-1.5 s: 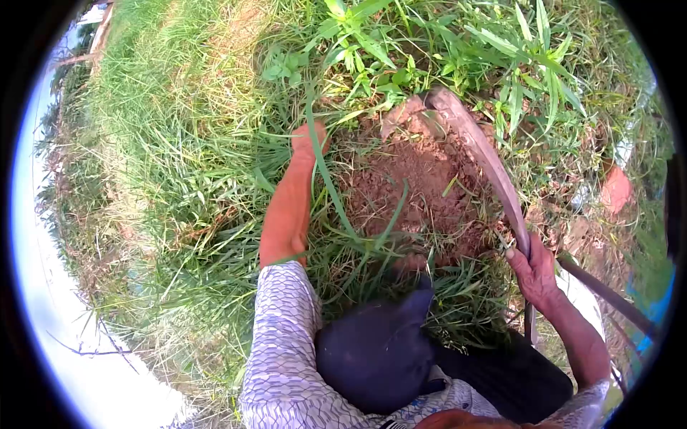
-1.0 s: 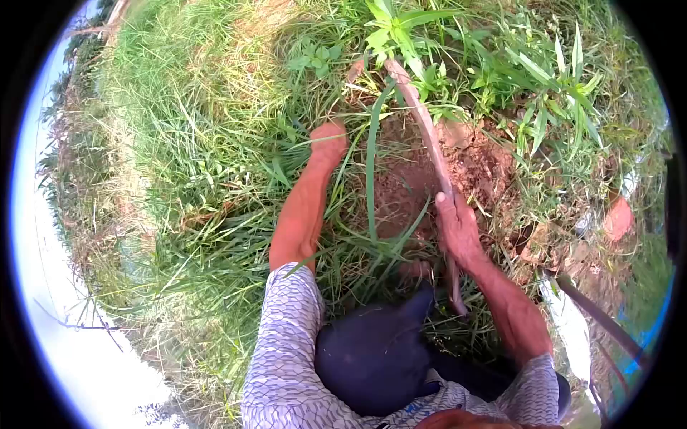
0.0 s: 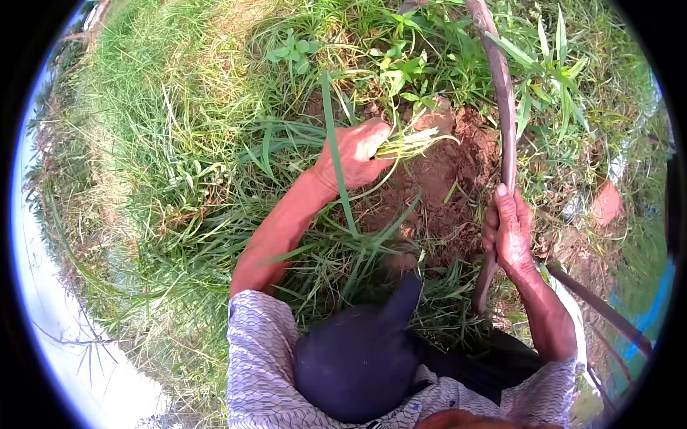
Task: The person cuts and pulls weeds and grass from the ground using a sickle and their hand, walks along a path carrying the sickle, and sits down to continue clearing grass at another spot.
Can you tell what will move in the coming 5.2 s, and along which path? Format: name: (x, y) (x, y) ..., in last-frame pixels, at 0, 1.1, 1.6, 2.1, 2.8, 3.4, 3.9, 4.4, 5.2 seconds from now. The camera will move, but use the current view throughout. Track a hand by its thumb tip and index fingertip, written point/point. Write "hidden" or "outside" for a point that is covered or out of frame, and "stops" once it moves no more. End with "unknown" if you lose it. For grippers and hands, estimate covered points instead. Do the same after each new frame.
sickle with wooden handle: (506, 107) (614, 171) (592, 205) (554, 190) (561, 195) (552, 189) (580, 177) (591, 173) (576, 207)
bunch of leafy green weeds: (413, 66) (436, 99) (520, 69) (450, 40) (430, 45) (419, 52) (417, 74) (529, 27) (487, 29)
left hand: (394, 153)/(378, 138) (417, 126)/(421, 127) (505, 95)/(487, 56) (458, 53)/(468, 70) (445, 60)/(447, 66) (432, 62)/(438, 67) (419, 87)/(425, 100) (525, 59)/(508, 57) (486, 53)/(487, 60)
right hand: (501, 185)/(496, 204) (578, 270)/(565, 280) (568, 266)/(554, 279) (543, 241)/(534, 254) (553, 262)/(541, 274) (544, 251)/(536, 264) (561, 240)/(551, 247) (579, 201)/(570, 219) (570, 244)/(560, 266)

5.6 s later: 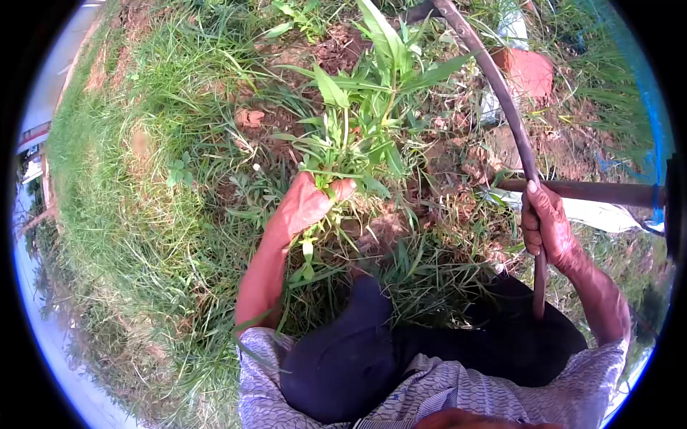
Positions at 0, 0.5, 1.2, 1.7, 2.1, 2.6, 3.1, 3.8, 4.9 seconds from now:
sickle with wooden handle: (507, 107) (517, 128) (511, 138) (495, 128) (429, 158) (438, 118) (431, 106) (344, 111) (576, 167)
bunch of leafy green weeds: (354, 129) (432, 171) (416, 176) (358, 183) (333, 154) (290, 246) (307, 246) (305, 240) (240, 325)
left hand: (353, 180)/(350, 179) (390, 171)/(422, 134) (374, 205)/(368, 206) (291, 242)/(288, 234) (276, 206)/(269, 191) (249, 311)/(247, 313) (279, 306)/(282, 310) (290, 313)/(292, 316) outside
right hand: (532, 183)/(512, 191) (533, 229)/(529, 228) (533, 240)/(528, 244) (512, 241)/(513, 242) (475, 243)/(481, 228) (497, 202)/(499, 207) (489, 206)/(499, 199) (429, 210)/(436, 204) (615, 337)/(627, 322)

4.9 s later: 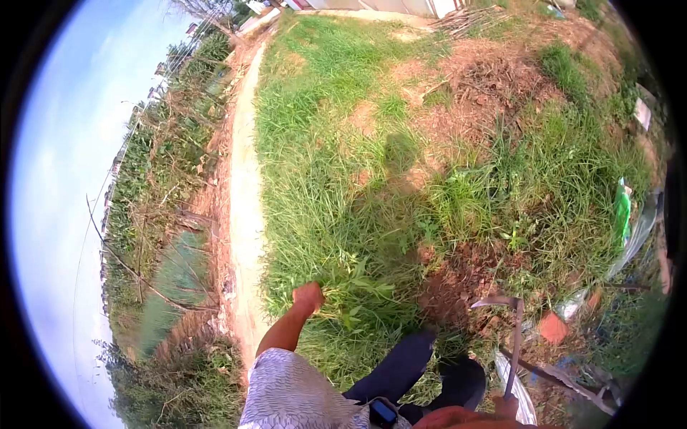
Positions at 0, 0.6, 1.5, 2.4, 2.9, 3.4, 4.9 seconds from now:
sickle with wooden handle: (517, 338) (531, 376) (503, 273) (445, 97) (404, 24) (369, 36) (292, 69)
bunch of leafy green weeds: (352, 292) (339, 282) (339, 282) (339, 282) hidden hidden hidden
left hand: (322, 298)/(317, 293) (323, 419)/(324, 411) (296, 299)/(300, 294) (321, 221)/(325, 224) (318, 154)/(322, 158) (350, 125)/(353, 127) (348, 84)/(354, 90)
right hand: (497, 399)/(502, 402) outside (480, 343)/(483, 354) (446, 116)/(450, 114) (413, 37)/(416, 35) (385, 33)/(387, 32) (312, 49)/(312, 46)

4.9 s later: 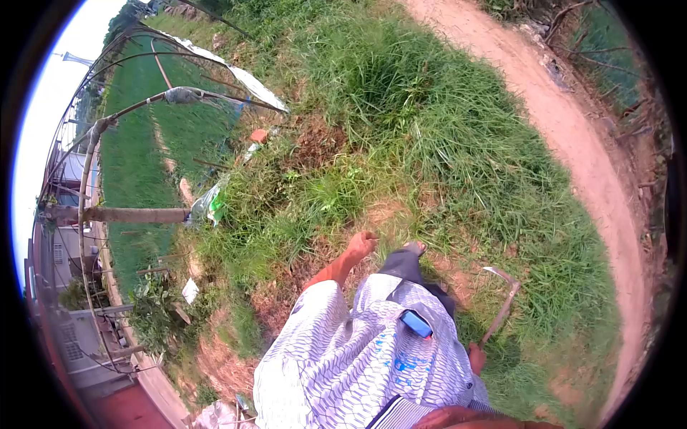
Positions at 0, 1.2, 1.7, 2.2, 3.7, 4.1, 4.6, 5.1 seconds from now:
sickle with wooden handle: (505, 308) (513, 337) (486, 266) (435, 190) (321, 138) (341, 147) (341, 171) (357, 142)
left hand: (376, 241)/(376, 238) (363, 301)/(361, 294) (325, 275)/(326, 273) (307, 258)/(309, 259) (256, 69)/(258, 71) (327, 112)/(328, 114) (366, 108)/(375, 112) (361, 109)/(365, 108)
right hand: (469, 343)/(470, 349) (479, 367)/(480, 372) (461, 311)/(464, 316) (433, 237)/(438, 242) (301, 143)/(295, 144) (321, 147)/(318, 150) (323, 147)/(320, 151) (335, 143)/(332, 147)

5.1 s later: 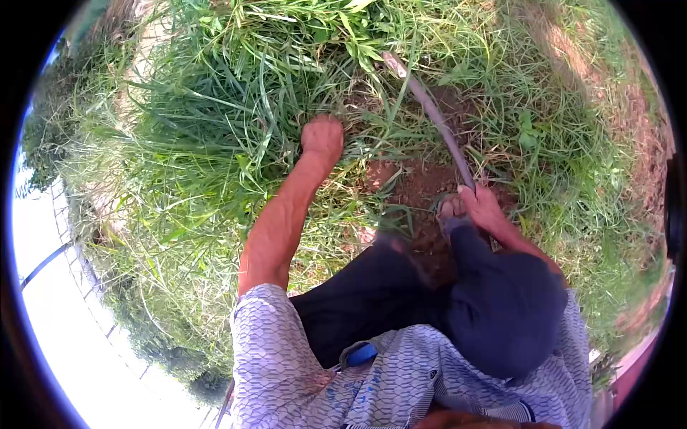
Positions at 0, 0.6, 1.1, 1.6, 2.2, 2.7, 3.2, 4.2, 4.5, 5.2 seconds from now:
sickle with wooden handle: (440, 123) (431, 121) (434, 127) (439, 121) (436, 116) (435, 123) (483, 152) (430, 124) (509, 92) (494, 92)
bunch of long grass: (274, 113) (271, 119) (274, 123) (269, 132) (268, 132) (270, 131) (280, 131) (271, 127) (272, 129) (269, 133)
left hand: (334, 135)/(328, 127) (332, 141)/(330, 139) (331, 144)/(328, 137) (327, 144)/(327, 139) (332, 144)/(327, 137) (327, 146)/(324, 143) (340, 141)/(335, 143) (331, 143)/(329, 144) (332, 145)/(329, 145) (327, 142)/(326, 133)
right hand: (461, 187)/(468, 194) (464, 188)/(466, 197) (471, 201)/(474, 206) (472, 196)/(474, 208) (468, 188)/(472, 200) (471, 194)/(472, 204) (519, 242)/(527, 242) (467, 194)/(470, 198) (500, 142)/(501, 157) (515, 187)/(518, 193)

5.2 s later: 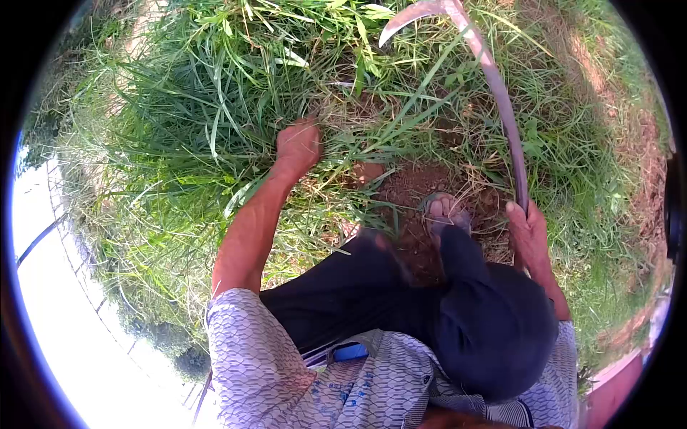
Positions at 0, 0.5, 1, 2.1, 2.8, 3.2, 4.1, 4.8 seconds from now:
sickle with wooden handle: (500, 97) (453, 91) (492, 104) (483, 84) (474, 89) (488, 118) (464, 148) (451, 123)
bunch of long grass: (252, 120) (254, 121) (251, 123) (129, 165) (195, 159) stops
left hand: (314, 132)/(313, 122) (320, 136)/(316, 137) (322, 136)/(317, 140) (108, 211)/(97, 194) (378, 130)/(383, 105) (303, 121)/(299, 113) (299, 164)/(298, 158) (332, 183)/(329, 176)
right hand: (510, 202)/(512, 208) (466, 191)/(469, 198) (494, 211)/(495, 219) (495, 202)/(497, 206) (488, 206)/(489, 204) (503, 226)/(503, 219) (489, 244)/(492, 249) (478, 223)/(478, 222)

